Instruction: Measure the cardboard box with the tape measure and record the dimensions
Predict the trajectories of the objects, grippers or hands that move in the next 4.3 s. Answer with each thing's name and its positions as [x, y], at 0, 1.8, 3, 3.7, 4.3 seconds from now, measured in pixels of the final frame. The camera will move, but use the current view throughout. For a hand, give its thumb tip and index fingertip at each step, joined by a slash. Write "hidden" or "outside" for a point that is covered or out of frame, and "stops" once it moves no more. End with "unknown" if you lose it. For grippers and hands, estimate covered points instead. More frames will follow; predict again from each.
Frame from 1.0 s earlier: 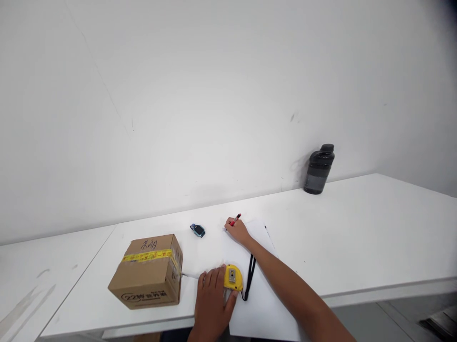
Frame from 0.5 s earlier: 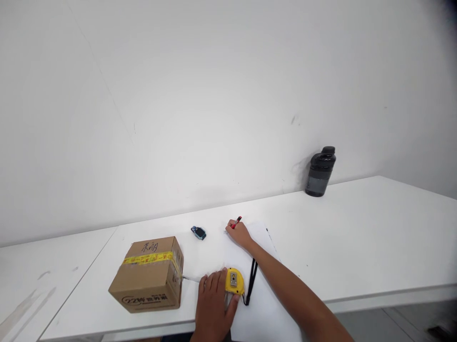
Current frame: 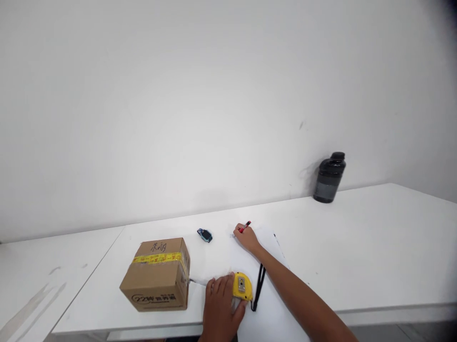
yellow tape measure: [241, 286] [198, 263] [190, 299] [196, 300] [195, 299]
red and black pen: [244, 227] hidden [230, 246] stops
left hand: [243, 301]/[235, 275] [130, 341]/[120, 322] [158, 311]/[161, 292] stops
right hand: [238, 231]/[237, 234] [175, 269]/[184, 244] [170, 305]/[166, 289] [175, 306]/[170, 291] [176, 306]/[174, 288]

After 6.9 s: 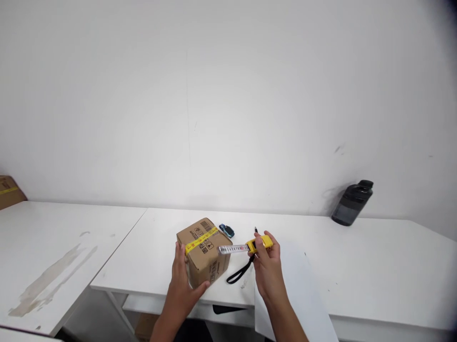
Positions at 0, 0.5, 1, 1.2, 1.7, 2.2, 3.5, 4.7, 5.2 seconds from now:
small cardboard box with yellow tape: [204, 252] [219, 257] [218, 258] [213, 259] [183, 266] [181, 268] [181, 252] [181, 244] [181, 244]
yellow tape measure: [259, 244] [238, 225] [243, 225] [236, 231] [239, 247] [229, 254] [233, 250] [326, 258] [326, 258]
left hand: [202, 277]/[182, 245] [205, 284]/[195, 254] [207, 283]/[193, 254] [205, 277]/[186, 250] [167, 281]/[163, 262] [166, 284]/[161, 267] [179, 263]/[169, 251] [253, 273]/[255, 270] [259, 285]/[259, 268]
right hand: [260, 238]/[264, 232] [230, 225]/[236, 216] [235, 224]/[243, 215] [228, 228]/[236, 221] [234, 239]/[243, 242] [224, 234]/[230, 227] [229, 256]/[236, 246] [255, 236]/[249, 231] [262, 242]/[253, 237]

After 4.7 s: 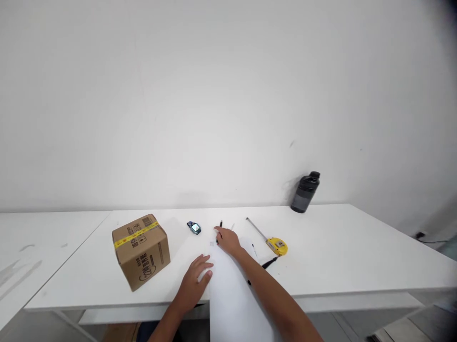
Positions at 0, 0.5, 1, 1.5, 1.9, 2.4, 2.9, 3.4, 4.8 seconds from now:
red and black pen: [219, 232] [217, 231] [223, 237] [225, 238] [224, 238] [225, 238] [225, 237] [225, 236] [199, 252]
left hand: [210, 271]/[214, 266] [218, 281]/[219, 264] [217, 277]/[218, 263] [217, 277]/[218, 263] [217, 277]/[218, 263] [217, 277]/[219, 263] [217, 277]/[218, 263] [217, 277]/[218, 263] [172, 271]/[170, 254]
right hand: [219, 232]/[214, 228] [224, 238]/[216, 233] [220, 235]/[219, 229] [216, 241]/[216, 245] [215, 243]/[216, 246] [216, 242]/[217, 246] [217, 243]/[218, 246] [218, 243]/[219, 246] [268, 250]/[276, 243]

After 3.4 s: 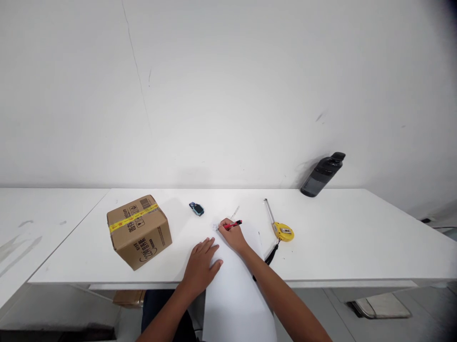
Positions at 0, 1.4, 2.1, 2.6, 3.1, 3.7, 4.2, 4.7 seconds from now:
small cardboard box with yellow tape: [139, 231] [139, 231] [138, 239] [140, 236] [140, 236] [155, 245] stops
yellow tape measure: [283, 232] [278, 236] [135, 241] [144, 249] [143, 248] [170, 233] [177, 234] [192, 232]
red and black pen: [231, 224] [213, 230] stops
left hand: [219, 260]/[220, 246] [170, 260]/[168, 243] [138, 250]/[124, 231] [140, 249]/[124, 232] [142, 249]/[125, 232] [126, 256]/[113, 227] [124, 256]/[116, 224] [125, 259]/[113, 242]
right hand: [220, 226]/[221, 230] [272, 235]/[281, 227] [155, 246]/[130, 232] [162, 253]/[140, 237] [164, 253]/[139, 240] [183, 235]/[166, 224] [190, 239]/[173, 229] [196, 240]/[194, 222]

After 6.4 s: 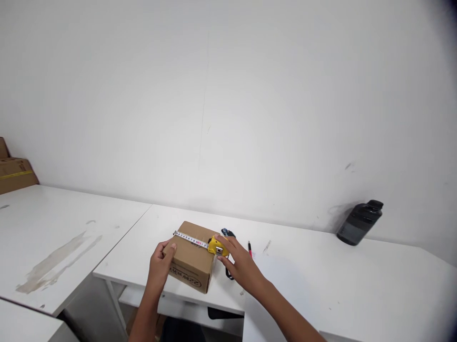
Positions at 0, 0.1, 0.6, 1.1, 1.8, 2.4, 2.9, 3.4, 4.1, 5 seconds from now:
small cardboard box with yellow tape: [193, 256] [193, 255] [198, 237] stops
yellow tape measure: [219, 247] [220, 246] [309, 256] [300, 252] stops
red and black pen: [250, 253] [250, 253] [250, 253] [250, 253] [277, 238] [268, 256] [269, 255] [270, 256] [269, 257] [261, 261]
left hand: [175, 244]/[174, 242] [175, 244]/[174, 242] [181, 236]/[177, 229] [254, 284]/[250, 263] [251, 289]/[249, 273] [254, 292]/[251, 273] [255, 292]/[251, 273] [255, 291]/[251, 273] [255, 291]/[250, 272] [253, 286]/[247, 261]
right hand: [222, 254]/[214, 235] [222, 256]/[214, 237] [301, 248]/[304, 253] [294, 244]/[297, 237] [264, 240]/[257, 240] [255, 249]/[256, 258] [256, 250]/[256, 258] [256, 249]/[259, 259] [257, 249]/[261, 260] [257, 252]/[253, 249]

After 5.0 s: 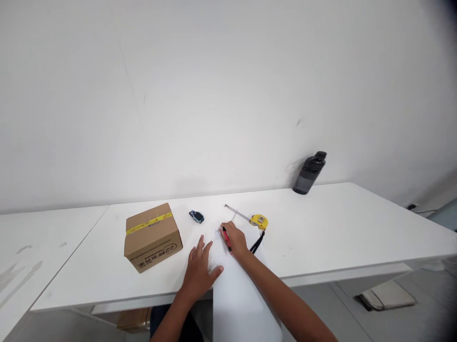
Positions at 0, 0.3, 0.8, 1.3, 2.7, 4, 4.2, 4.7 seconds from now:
yellow tape measure: [259, 221] [262, 222] [239, 218] [166, 216] [165, 212] [168, 212] stops
red and black pen: [226, 237] [210, 239] stops
left hand: [218, 267]/[212, 244] [217, 267]/[215, 248] [221, 277]/[217, 258] [220, 279]/[217, 260] [214, 276]/[216, 263] [157, 249]/[153, 231] stops
right hand: [221, 231]/[218, 229] [246, 221]/[246, 208] [236, 216]/[245, 207] [174, 213]/[174, 203] [176, 211]/[171, 202] [178, 211]/[172, 204] stops

